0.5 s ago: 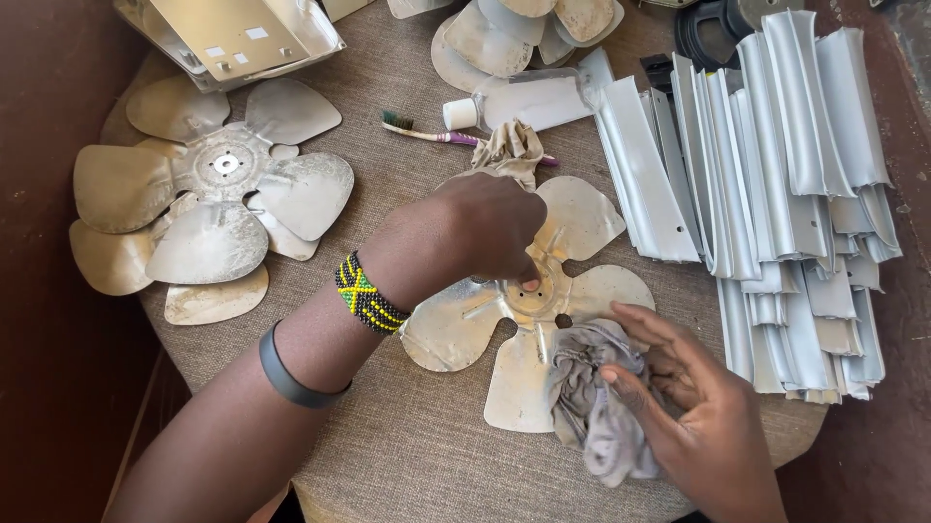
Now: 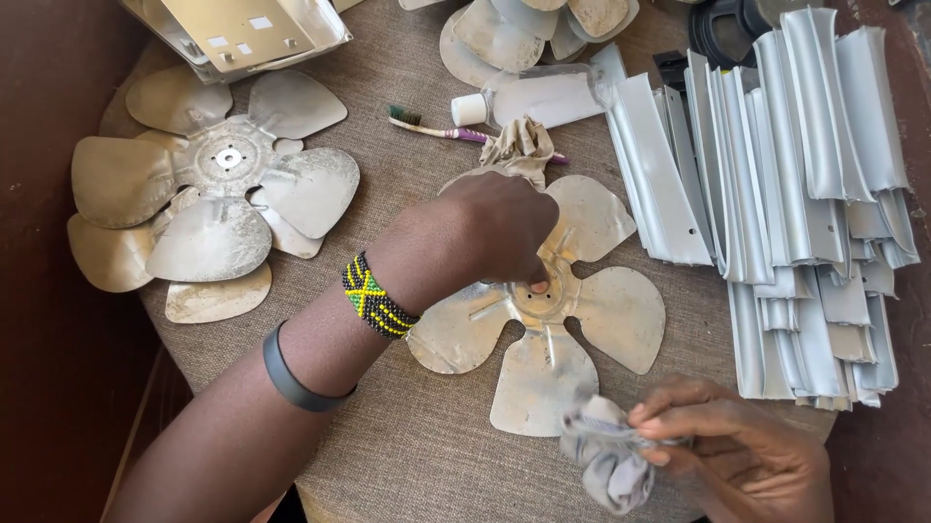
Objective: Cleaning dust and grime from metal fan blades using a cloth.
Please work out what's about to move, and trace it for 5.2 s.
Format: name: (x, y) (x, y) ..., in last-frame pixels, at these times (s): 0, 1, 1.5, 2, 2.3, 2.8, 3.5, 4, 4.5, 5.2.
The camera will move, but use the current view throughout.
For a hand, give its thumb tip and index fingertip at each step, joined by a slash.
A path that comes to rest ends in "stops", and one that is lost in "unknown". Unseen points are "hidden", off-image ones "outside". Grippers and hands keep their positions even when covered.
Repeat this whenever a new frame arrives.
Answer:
five-blade metal fan: (540, 292) (540, 294) (539, 295) (540, 290) (537, 290) (536, 293) (539, 293) (572, 267) (578, 302) (591, 279)
crumpled grey cloth: (611, 452) (586, 386) (554, 374) (626, 441) (665, 424) (589, 406) (545, 410) (785, 478) (797, 452) outside
left hand: (543, 289)/(515, 245) (541, 288)/(523, 243) (541, 286)/(526, 244) (539, 287)/(506, 250) (537, 286)/(501, 255) (541, 289)/(509, 250) (539, 290)/(500, 256) (574, 271)/(544, 217) (532, 220)/(568, 146) (585, 204)/(620, 154)
right hand: (639, 442)/(630, 420) (600, 415)/(584, 374) (586, 419)/(548, 375) (660, 474)/(632, 427) (684, 435)/(680, 390) (565, 438)/(566, 401) (494, 498)/(509, 420) (832, 518)/(828, 465) (865, 517)/(890, 452) outside

